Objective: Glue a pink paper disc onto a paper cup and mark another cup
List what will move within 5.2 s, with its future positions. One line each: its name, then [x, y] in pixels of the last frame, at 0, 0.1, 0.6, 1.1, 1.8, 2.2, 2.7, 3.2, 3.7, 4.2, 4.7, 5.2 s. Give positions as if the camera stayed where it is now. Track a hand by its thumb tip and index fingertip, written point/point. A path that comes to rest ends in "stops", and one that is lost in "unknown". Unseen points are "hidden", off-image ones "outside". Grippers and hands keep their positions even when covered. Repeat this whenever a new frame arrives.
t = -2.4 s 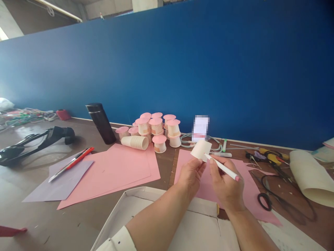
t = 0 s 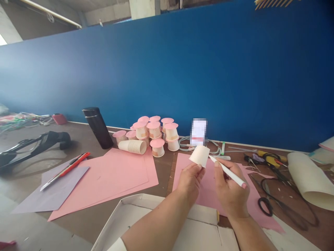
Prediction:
white marker with pink end: [228, 172] [226, 171] [221, 170] stops
right hand: [217, 164]/[217, 160] [216, 164]/[216, 160] [211, 165]/[211, 162] stops

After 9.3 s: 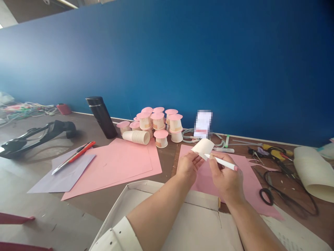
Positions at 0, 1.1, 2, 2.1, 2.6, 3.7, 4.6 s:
white paper cup: [203, 148] [196, 141] [200, 143] stops

